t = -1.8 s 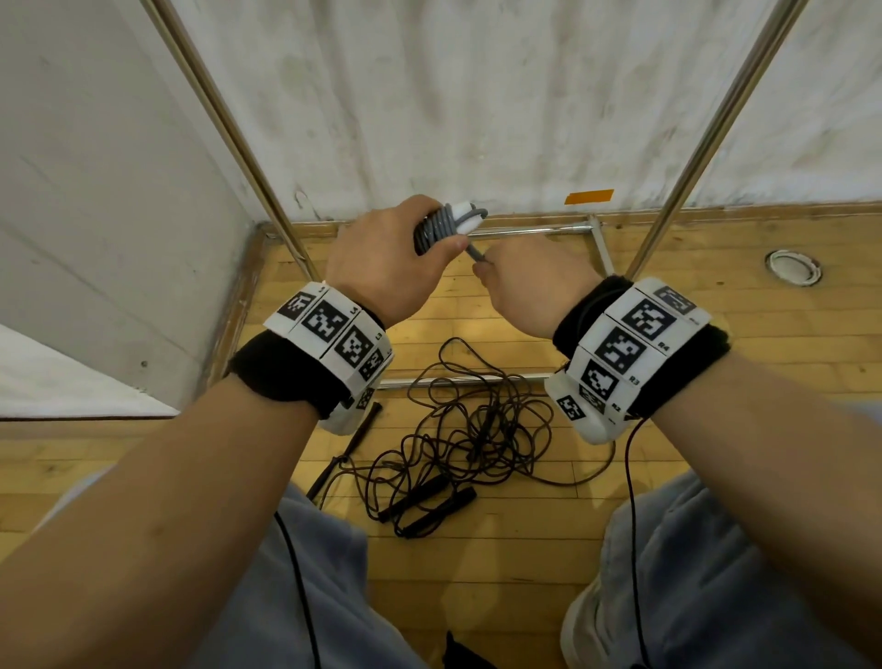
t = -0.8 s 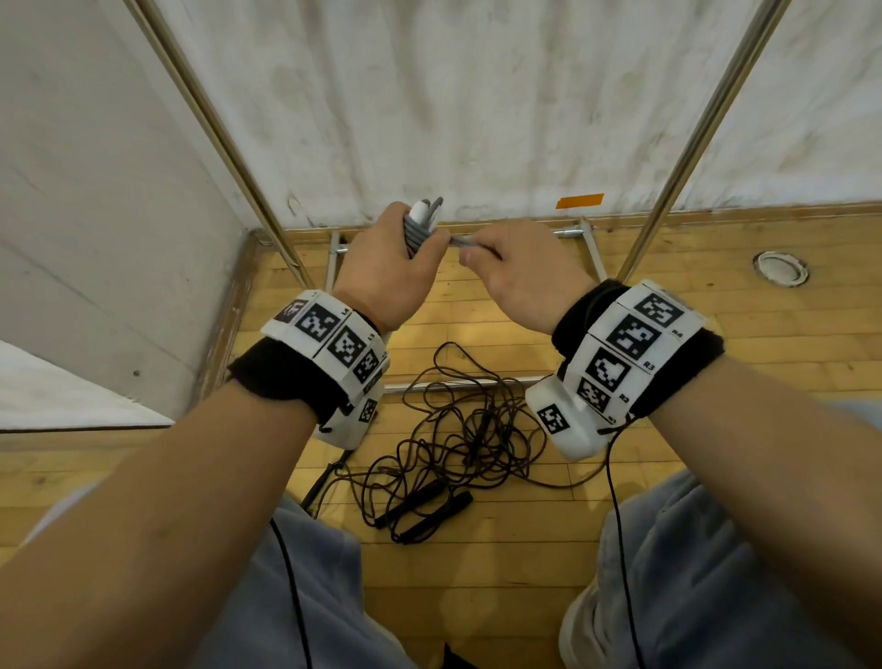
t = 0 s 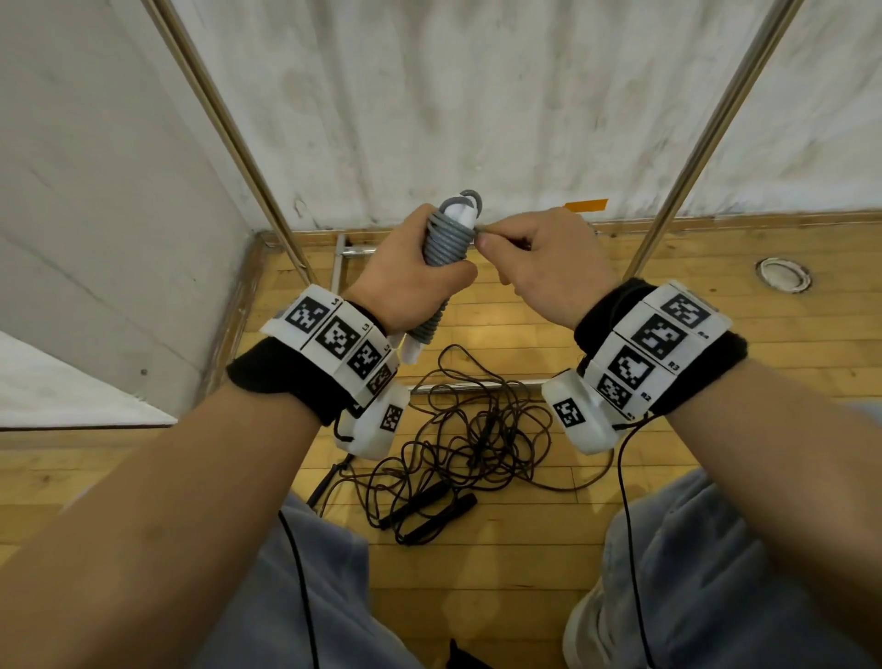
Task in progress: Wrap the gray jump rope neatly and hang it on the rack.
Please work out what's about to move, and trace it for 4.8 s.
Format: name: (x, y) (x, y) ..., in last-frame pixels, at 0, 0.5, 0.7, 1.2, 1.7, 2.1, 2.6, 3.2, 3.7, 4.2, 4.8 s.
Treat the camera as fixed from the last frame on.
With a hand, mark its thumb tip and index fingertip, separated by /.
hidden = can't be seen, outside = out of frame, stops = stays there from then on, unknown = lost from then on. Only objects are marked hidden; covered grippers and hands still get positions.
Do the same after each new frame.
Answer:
gray jump rope with white handles: (440, 265) (447, 269) (437, 260) (433, 247) (430, 234) (444, 239) (449, 257) (448, 269) (456, 266) (465, 261) (456, 277)
left hand: (474, 261)/(461, 237) (468, 238)/(464, 224) (476, 224)/(451, 217) (461, 204)/(449, 195) (428, 178)/(434, 185) (445, 187)/(444, 198) (442, 184)/(444, 204) (435, 212)/(439, 229) (441, 197)/(450, 218) (458, 205)/(464, 223) (460, 197)/(466, 230)
right hand: (480, 229)/(488, 265) (483, 252)/(479, 276) (477, 231)/(477, 264) (471, 210)/(467, 232) (464, 188)/(450, 200) (471, 188)/(466, 181) (464, 201)/(468, 189) (465, 238)/(455, 225) (475, 215)/(461, 219) (473, 218)/(476, 203) (472, 228)/(480, 222)

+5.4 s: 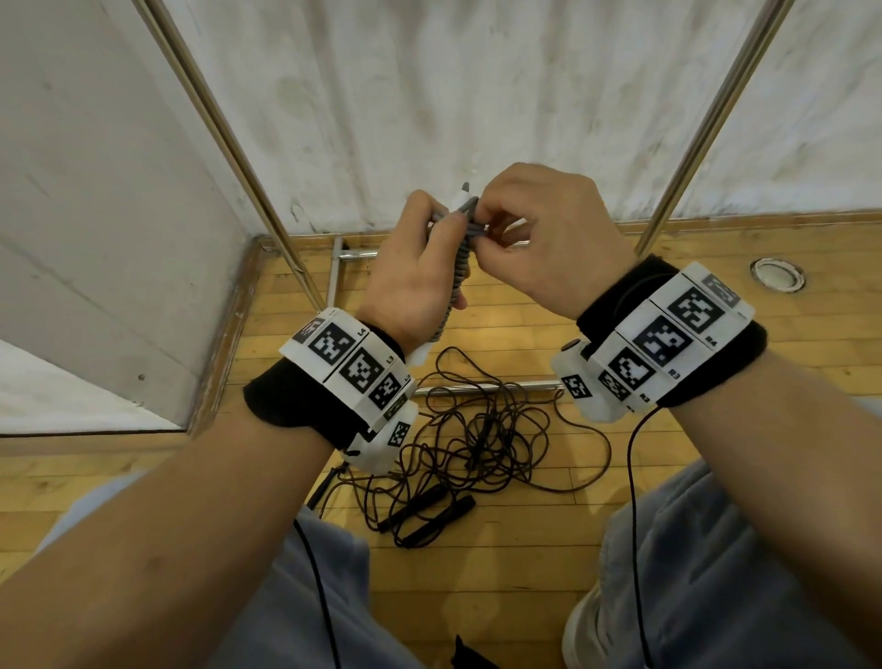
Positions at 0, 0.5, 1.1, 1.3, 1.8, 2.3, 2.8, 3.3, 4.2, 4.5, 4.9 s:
gray jump rope with white handles: (459, 268) (457, 283) (454, 280) (449, 280) (447, 275) (440, 273) (449, 278) (440, 236) (457, 243) (450, 244) (452, 238)
left hand: (461, 210)/(455, 235) (462, 207)/(478, 239) (469, 215)/(469, 235) (461, 211)/(469, 236) (459, 207)/(470, 228) (452, 207)/(463, 232) (464, 217)/(475, 236) (468, 219)/(466, 212) (493, 234)/(469, 214) (483, 234)/(471, 224) (485, 219)/(489, 214)
right hand: (475, 228)/(477, 227) (480, 227)/(480, 218) (483, 233)/(478, 225) (476, 228)/(470, 220) (481, 214)/(478, 201) (472, 227)/(465, 212) (478, 236)/(473, 228) (481, 212)/(474, 214) (491, 230)/(512, 242) (495, 233)/(493, 245) (495, 218)/(489, 230)

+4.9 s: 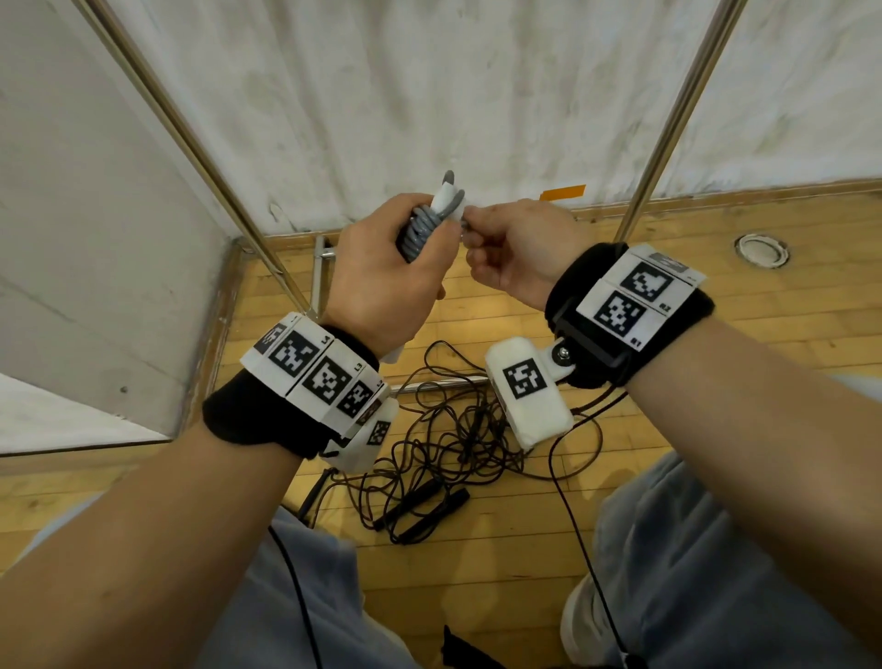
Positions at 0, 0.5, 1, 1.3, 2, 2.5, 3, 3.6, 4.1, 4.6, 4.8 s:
gray jump rope with white handles: (419, 234) (408, 240) (428, 263) (414, 267) (421, 290) (432, 205) outside hidden hidden hidden hidden
left hand: (449, 214)/(454, 208) (456, 221)/(443, 235) (469, 248)/(464, 250) (458, 230)/(445, 241) (455, 234)/(443, 244) (415, 134)/(436, 139) unknown
right hand: (463, 212)/(458, 224) (466, 219)/(456, 233) (478, 225)/(467, 238) (451, 212)/(443, 242) (460, 197)/(452, 217) (432, 101)/(436, 103) unknown

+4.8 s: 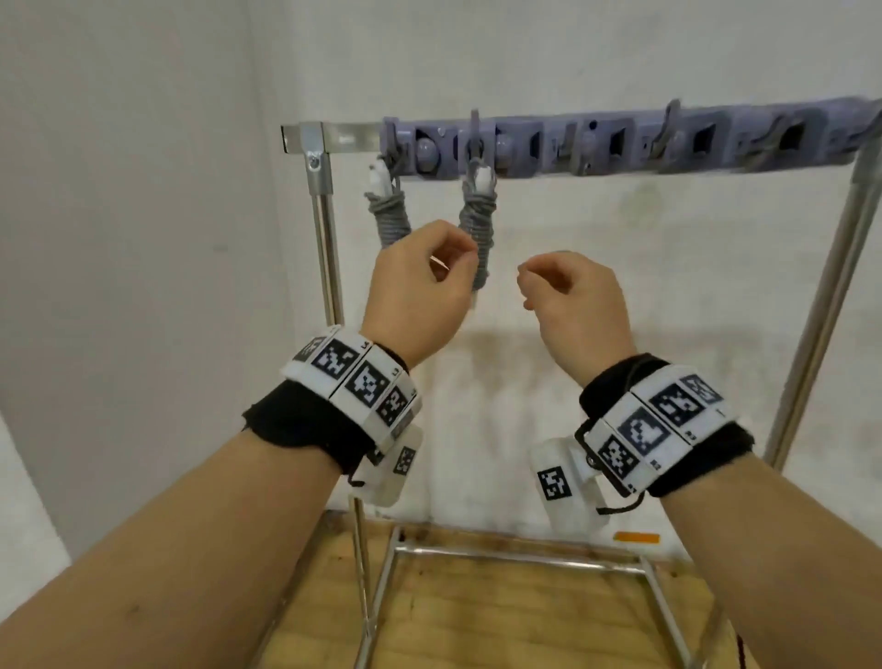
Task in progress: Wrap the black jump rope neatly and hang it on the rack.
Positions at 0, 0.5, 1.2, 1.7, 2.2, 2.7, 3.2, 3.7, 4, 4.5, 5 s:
left hand: (469, 251)/(480, 253) outside outside outside outside/(552, 668) (498, 566)/(506, 588) outside (550, 637)/(544, 661) (487, 581)/(499, 599) (438, 556)/(453, 571) (526, 585)/(529, 602)
right hand: (523, 272)/(513, 271) outside outside outside (561, 592)/(551, 610) outside (542, 632)/outside (541, 664)/outside outside outside outside

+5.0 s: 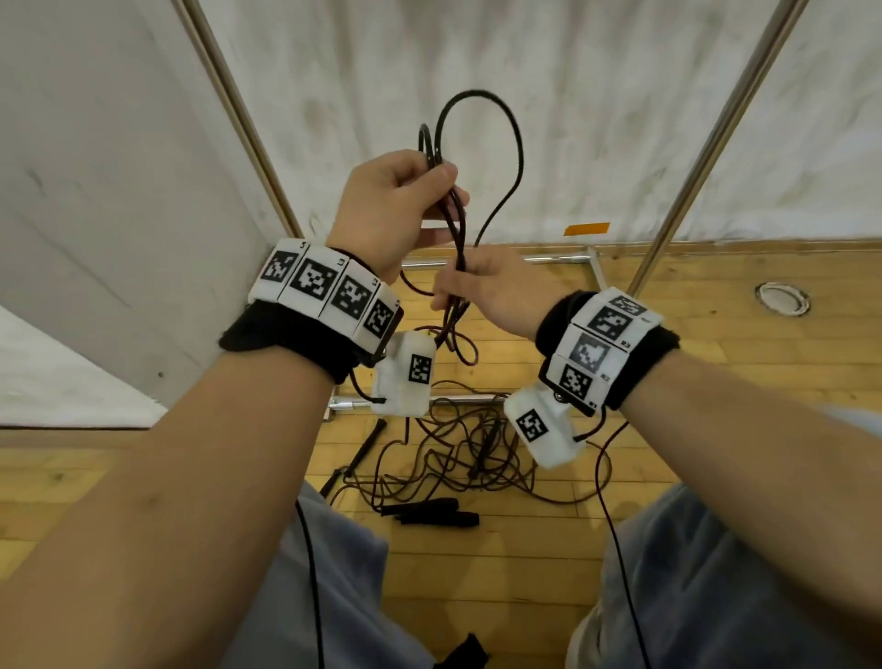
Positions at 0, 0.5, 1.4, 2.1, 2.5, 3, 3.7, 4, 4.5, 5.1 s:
black jump rope with thick handles: (455, 276) (479, 342) (505, 301) (465, 312) (478, 328) (472, 290) (504, 313) (464, 291) (478, 337) (473, 307)
left hand: (446, 167)/(450, 182) (481, 293)/(479, 310) (548, 281)/(537, 265) (455, 179)/(463, 192) (488, 249)/(484, 270) (466, 295)/(462, 299) (512, 282)/(513, 284) (453, 192)/(447, 210) (485, 238)/(486, 270) (411, 204)/(418, 209)
right hand: (434, 273)/(433, 297) (480, 247)/(482, 279) (519, 149)/(510, 174) (438, 320)/(441, 345) (477, 233)/(480, 280) (534, 183)/(520, 227) (501, 166)/(498, 210) (447, 329)/(457, 353) (459, 274)/(466, 293) (456, 335)/(469, 348)

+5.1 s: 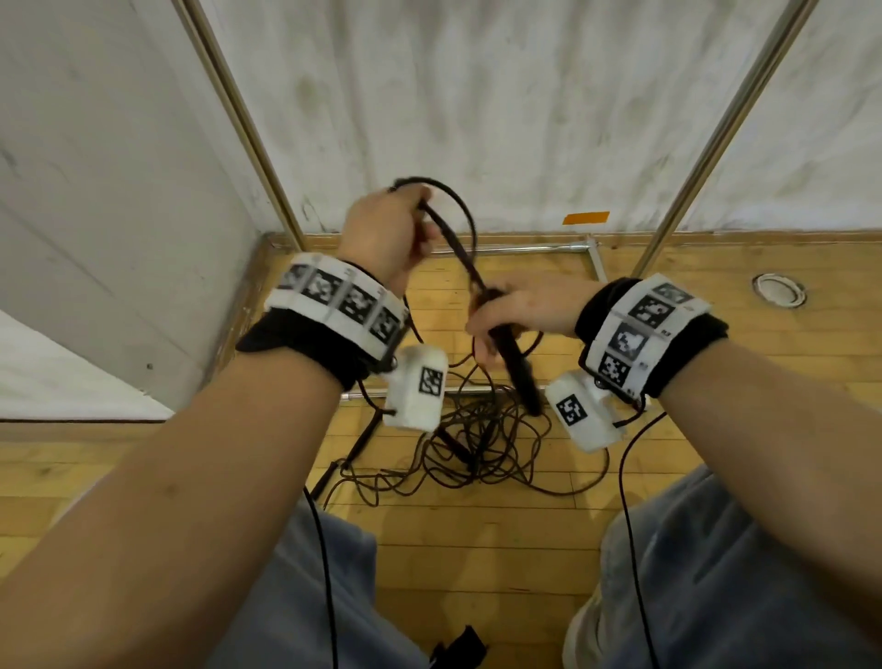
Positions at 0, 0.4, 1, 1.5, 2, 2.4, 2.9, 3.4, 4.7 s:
black jump rope with thick handles: (480, 301) (465, 274) (483, 306) (479, 323) (470, 330) (433, 290) (483, 314) (449, 304) (476, 334)
left hand: (415, 191)/(423, 196) (360, 181)/(361, 185) (455, 208)/(474, 220) (475, 226)/(462, 266) (484, 262)/(468, 270) (376, 188)/(379, 202) (503, 312)/(504, 306) (456, 206)/(457, 226) (487, 284)/(488, 261)
right hand: (462, 329)/(476, 343) (465, 301)/(464, 285) (460, 278)/(447, 288) (472, 271)/(465, 285) (448, 327)/(470, 336) (452, 301)/(458, 331) (523, 186)/(508, 197) (483, 232)/(464, 256) (499, 244)/(495, 257)

